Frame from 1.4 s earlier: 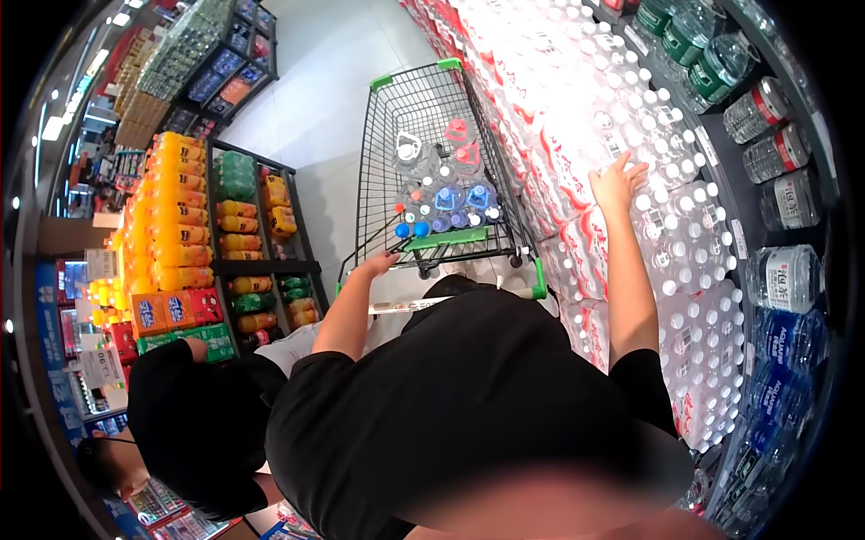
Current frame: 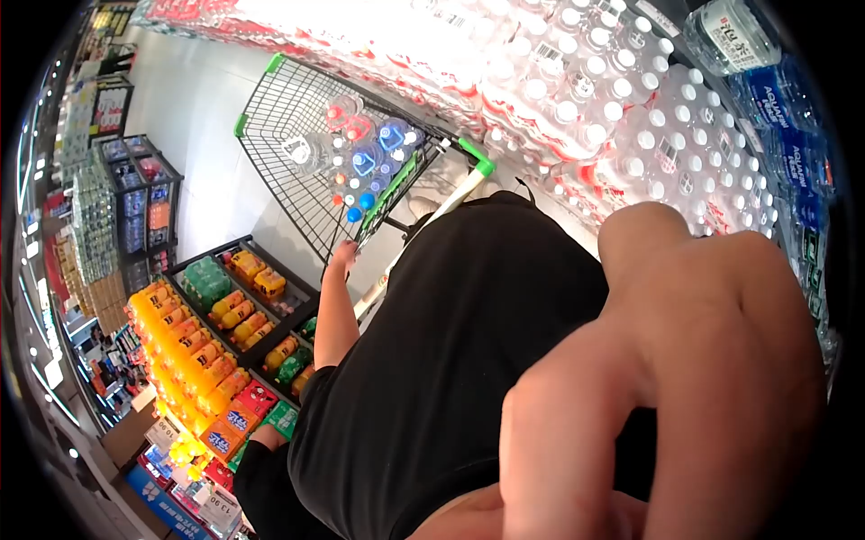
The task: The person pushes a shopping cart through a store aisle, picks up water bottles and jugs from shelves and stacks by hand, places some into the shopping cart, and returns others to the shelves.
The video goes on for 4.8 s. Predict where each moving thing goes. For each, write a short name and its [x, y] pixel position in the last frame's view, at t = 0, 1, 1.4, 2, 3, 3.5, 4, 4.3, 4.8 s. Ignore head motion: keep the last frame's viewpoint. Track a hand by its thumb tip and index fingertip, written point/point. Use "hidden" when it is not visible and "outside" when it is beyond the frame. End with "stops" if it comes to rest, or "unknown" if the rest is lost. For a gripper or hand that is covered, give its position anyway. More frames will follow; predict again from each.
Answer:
shopping cart with green trim: [345, 165] [342, 155] [324, 132] stops
large red-capped water bottle: [359, 131] [359, 131] [359, 131] [359, 131] [311, 99] outside outside outside outside
left hand: [355, 242]/[355, 243] [348, 242]/[345, 237] [336, 183]/[341, 158] [358, 103]/[348, 107] [252, 12]/[232, 55] outside outside outside outside
right hand: [609, 525]/[596, 539] [554, 53]/[552, 50] [581, 78]/[581, 73] [573, 98]/[583, 75] [472, 40]/[472, 7] [444, 16]/outside [517, 17]/outside [516, 25]/outside outside

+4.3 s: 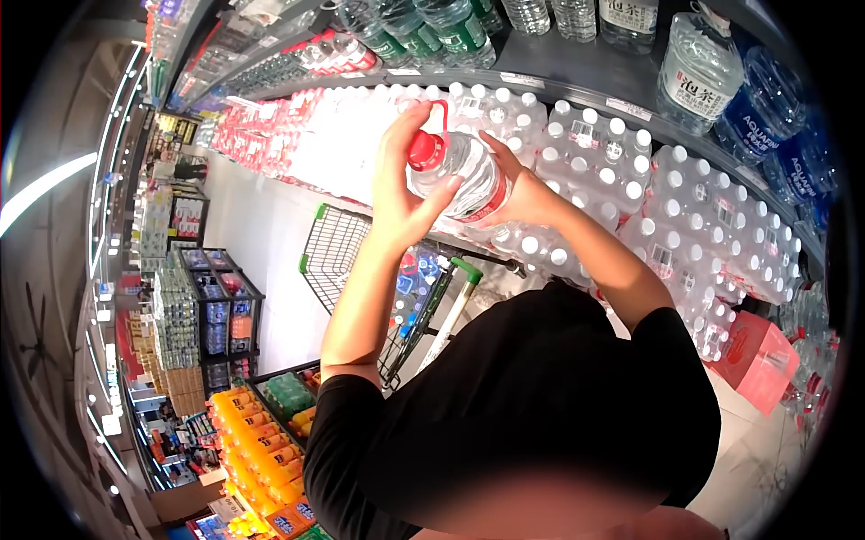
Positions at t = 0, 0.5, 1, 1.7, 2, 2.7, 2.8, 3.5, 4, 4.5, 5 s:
shopping cart with green trim: [385, 283] [385, 283] [385, 283] [385, 283] [385, 283] [368, 297] [360, 300] [347, 308] stops
large red-capped water bottle: [459, 175] [441, 172] [448, 170] [510, 16] [495, 21] stops
left hand: [454, 169]/[429, 114] [407, 160]/[367, 126] [406, 210]/[398, 194] [433, 312]/[428, 299] [430, 318]/[422, 297] [434, 320]/[420, 301] [429, 321]/[415, 302] [367, 350]/[354, 337] [386, 353]/[368, 338] [381, 354]/[367, 341] [379, 345]/[378, 343]
right hand: [478, 226]/[485, 130] [438, 214]/[414, 125] [424, 180]/[403, 112] [475, 16]/outside [462, 6]/outside [464, 28]/outside [490, 66]/[509, 19] [439, 204]/[438, 169] [456, 209]/[452, 178] [460, 215]/[456, 185] [459, 217]/[454, 187]

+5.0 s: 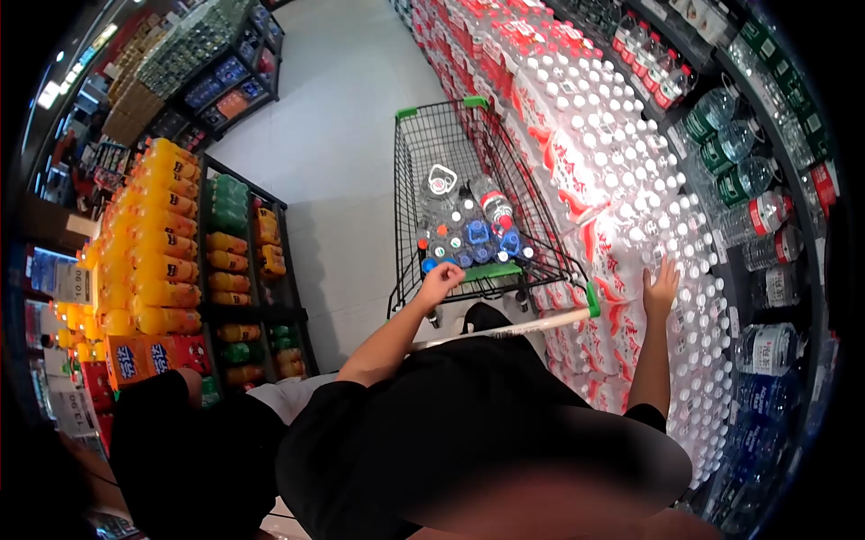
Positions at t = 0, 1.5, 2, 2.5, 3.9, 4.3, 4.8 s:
large red-capped water bottle: [493, 205] [491, 217] [490, 232] [602, 273] [741, 348] [757, 356] [758, 357]
left hand: [461, 277]/[461, 274] [484, 248]/[484, 234] [500, 240]/[492, 238] [661, 251]/[656, 247] [761, 369]/[779, 328] [756, 374]/[772, 328] [752, 370]/[767, 330]
right hand: [646, 272]/[665, 255] [647, 274]/[670, 258] [646, 274]/[668, 259] [647, 287]/[664, 266] [713, 371]/[743, 340] [746, 376]/[785, 345] [740, 377]/[774, 335]

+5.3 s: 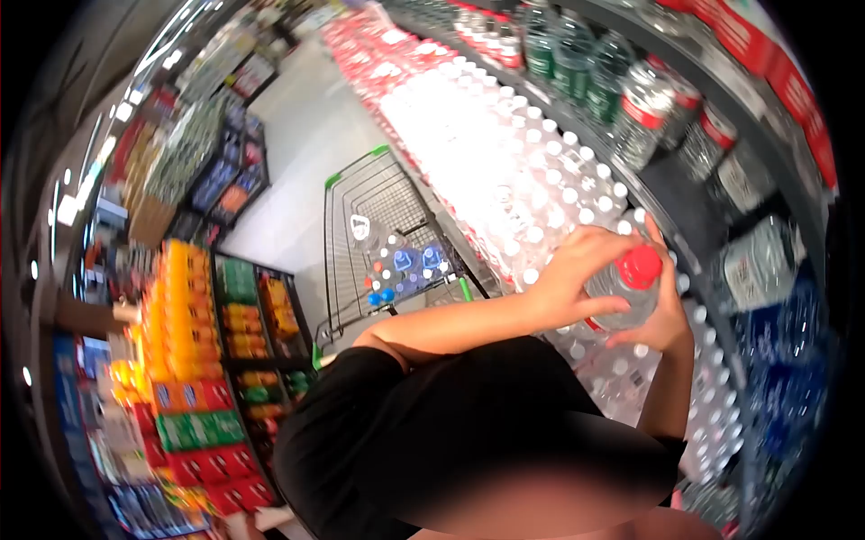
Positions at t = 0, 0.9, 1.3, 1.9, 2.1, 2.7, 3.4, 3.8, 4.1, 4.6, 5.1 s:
shopping cart with green trim: [385, 243] [385, 243] [385, 243] [385, 243] [385, 243] [385, 243] [382, 245] [377, 247] [378, 253] [380, 292] [380, 305]
large red-capped water bottle: [619, 289] [700, 192] [693, 163] [683, 153] [686, 149] [683, 153] [676, 157] stops
left hand: [624, 313]/[632, 238] [439, 298]/[444, 271] [441, 291]/[444, 274] [445, 300]/[451, 284] [447, 303]/[453, 285] [411, 318]/[417, 300] [367, 305]/[367, 306] [370, 311]/[375, 310] [371, 317]/[374, 323] [365, 353]/[365, 363] [365, 373]/[361, 381]
right hand: [602, 337]/[640, 236] [685, 188]/[715, 157] [683, 150]/[719, 135] [681, 131]/[715, 119] [680, 129]/[709, 115] [694, 133]/[727, 119] [419, 312]/[426, 290] [418, 320]/[428, 312] [410, 332]/[420, 327] [413, 390]/[425, 380] [414, 410]/[420, 400]

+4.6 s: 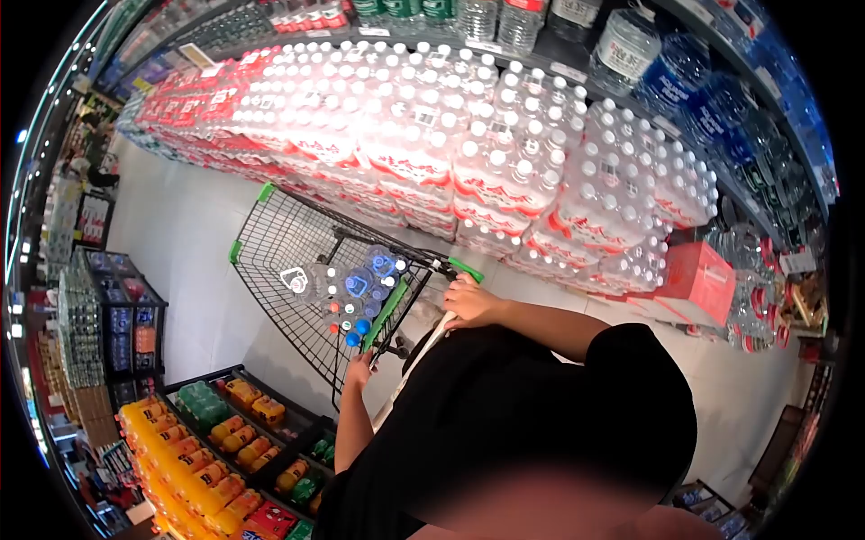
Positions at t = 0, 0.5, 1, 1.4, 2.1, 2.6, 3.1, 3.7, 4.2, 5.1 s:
shopping cart with green trim: [338, 286] [346, 299] [333, 305] [297, 289] [221, 291] [180, 265] [158, 246] [138, 234] [125, 217] [107, 196]
left hand: [370, 349]/[376, 359] [386, 367]/[388, 379] [382, 355]/[382, 362] [333, 338]/[342, 342] [242, 322]/[254, 330] [207, 302]/[216, 309] [175, 278]/[184, 287] [148, 253]/[155, 260] [132, 234]/[138, 240] [114, 209]/[118, 214]
right hand: [449, 328]/[450, 311] [464, 345]/[461, 332] [454, 317]/[448, 306] [397, 286]/[391, 276] [278, 277]/[277, 267] [226, 257]/[229, 246] [193, 238]/[196, 230] [160, 218]/[158, 214] [150, 197]/[149, 197] [125, 181]/[124, 181]

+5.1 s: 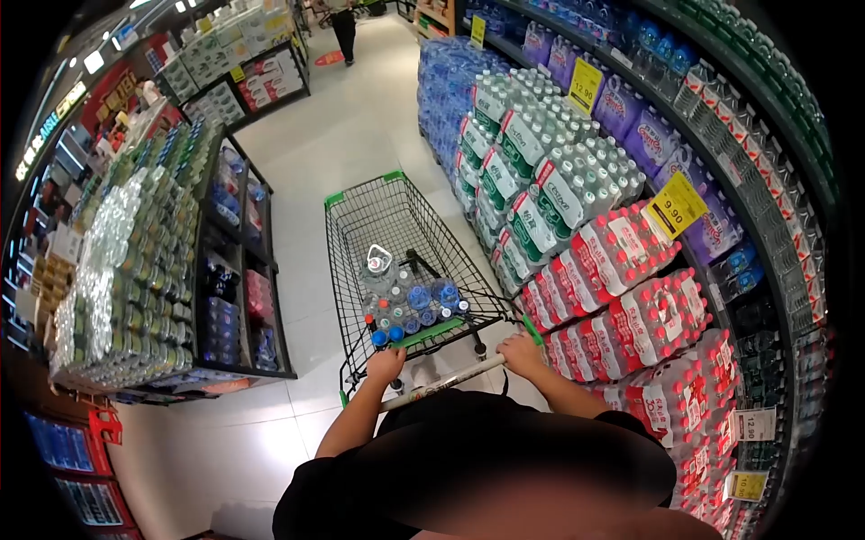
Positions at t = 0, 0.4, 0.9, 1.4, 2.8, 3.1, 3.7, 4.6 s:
shopping cart with green trim: [403, 277] [383, 203] [369, 146] [391, 90] stops
blue Ganten water bottle with handle: [445, 293] [445, 293] [445, 293] [402, 138] [500, 13] [501, 14] [513, 24] [506, 23]
blue Ganten water bottle with handle: [419, 297] [419, 297] [419, 297] [384, 153] [458, 6] [452, 11] [461, 19] [476, 17]
left hand: [403, 349]/[398, 358] [372, 241]/[366, 255] [357, 157]/[353, 168] [387, 138]/[384, 139] [447, 5]/[447, 4] [439, 7]/[441, 5] [445, 16]/[446, 14] [464, 6]/[463, 4]
right hand: [503, 357]/[502, 354] [459, 254]/[453, 245] [409, 154]/[410, 155] [394, 132]/[397, 134] [497, 4]/[498, 6] [496, 6]/[497, 8] [508, 16]/[510, 18] [464, 21]/[478, 14]

